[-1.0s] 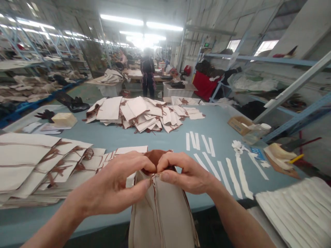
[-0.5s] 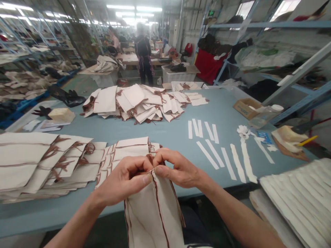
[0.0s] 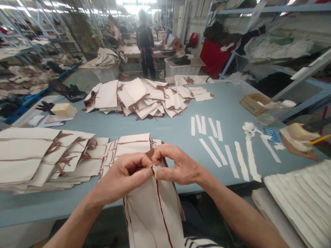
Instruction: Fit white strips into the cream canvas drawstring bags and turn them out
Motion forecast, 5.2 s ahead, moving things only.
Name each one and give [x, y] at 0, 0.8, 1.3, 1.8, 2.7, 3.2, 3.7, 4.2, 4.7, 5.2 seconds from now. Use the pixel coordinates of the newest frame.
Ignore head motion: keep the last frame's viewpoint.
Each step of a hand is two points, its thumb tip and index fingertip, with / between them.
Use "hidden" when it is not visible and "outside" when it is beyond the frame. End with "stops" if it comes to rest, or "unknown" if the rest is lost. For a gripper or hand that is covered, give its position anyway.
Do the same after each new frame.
cream canvas drawstring bag with brown trim: [153, 209] [138, 215] [144, 218] [152, 215] [146, 207] [141, 207] [141, 200] [157, 201] [156, 207] [149, 205]
left hand: [153, 171]/[148, 178] [138, 179]/[133, 185] [136, 175]/[136, 182] [137, 178]/[142, 183] [139, 173]/[135, 183] [142, 176]/[129, 188] [119, 176]/[106, 193] [142, 178]/[146, 186] [143, 178]/[142, 191] [139, 176]/[137, 189]
right hand: [150, 173]/[158, 170] [137, 177]/[145, 177] [147, 175]/[152, 176] [153, 178]/[154, 181] [152, 174]/[154, 179] [149, 176]/[149, 178] [158, 171]/[167, 169] [142, 185]/[155, 180] [139, 199]/[154, 177] [138, 182]/[147, 179]

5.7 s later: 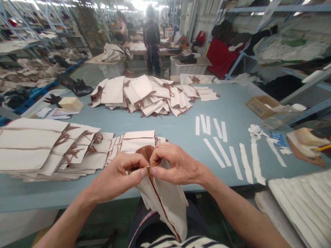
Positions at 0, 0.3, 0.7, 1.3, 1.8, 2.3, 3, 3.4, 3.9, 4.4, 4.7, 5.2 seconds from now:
cream canvas drawstring bag with brown trim: [163, 194] [162, 195] [165, 196] [170, 188] [175, 186] [169, 179] [157, 172] [159, 174] [148, 180] [156, 178] [152, 175] [162, 182]
left hand: [148, 170]/[145, 181] [144, 170]/[147, 176] [146, 170]/[146, 181] [152, 172]/[160, 167] [155, 160]/[159, 163] [149, 159]/[154, 160] [144, 156]/[148, 158] [147, 155]/[146, 165] [154, 164]/[142, 171] [150, 172]/[137, 183] [126, 156]/[124, 171] [150, 158]/[153, 165]
right hand: [149, 170]/[156, 171] [153, 167]/[156, 170] [155, 170]/[158, 171] [162, 166]/[166, 168] [161, 153]/[167, 161] [152, 147]/[161, 159] [148, 155]/[155, 157] [153, 156]/[156, 161] [150, 158]/[156, 166] [163, 159]/[171, 161] [166, 157]/[168, 157] [158, 158]/[161, 158]

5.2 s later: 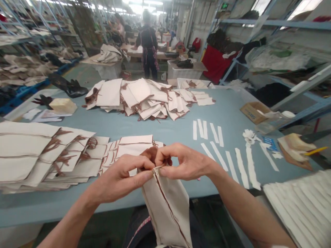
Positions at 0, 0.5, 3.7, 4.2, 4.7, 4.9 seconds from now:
cream canvas drawstring bag with brown trim: [165, 200] [160, 196] hidden hidden hidden [161, 172]
white fabric strip: [195, 130] [195, 130] [195, 130] [194, 127] [175, 128] [160, 145]
right hand: [161, 172]/[164, 173] [156, 177]/[165, 170] [194, 124]/[197, 123] [191, 121]/[193, 120] [183, 130]/[182, 131] [172, 143]/[170, 149]

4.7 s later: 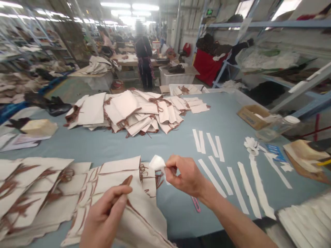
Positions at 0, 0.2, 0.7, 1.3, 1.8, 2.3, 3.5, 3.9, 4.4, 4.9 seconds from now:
white fabric strip: [158, 164] [128, 212] outside outside outside outside outside outside outside outside
right hand: [168, 168]/[167, 171] [144, 212]/[139, 226] outside outside outside outside outside outside outside unknown

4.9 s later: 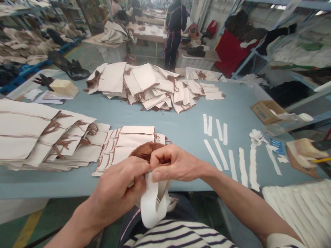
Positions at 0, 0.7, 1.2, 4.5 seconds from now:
cream canvas drawstring bag with brown trim: [155, 180] [153, 185] [147, 192] [161, 168]
white fabric strip: [151, 203] [168, 208] [158, 216] [146, 192]
left hand: [140, 173]/[153, 174] [146, 176]/[154, 180] [144, 173]/[142, 185] unknown
right hand: [144, 178]/[163, 175] [159, 173]/[163, 180] [153, 182]/[154, 187] [187, 137]/[187, 145]

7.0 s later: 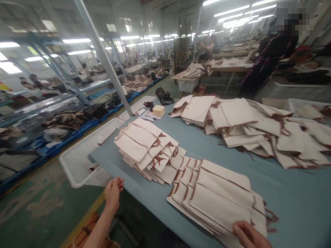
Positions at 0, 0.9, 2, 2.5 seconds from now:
cream canvas drawstring bag with brown trim: [220, 195] [220, 195] outside hidden
left hand: [118, 173]/[118, 174] [191, 196]/[188, 191] [207, 180]/[202, 178] outside
right hand: [225, 220]/[227, 228] [208, 207]/[208, 198] outside unknown

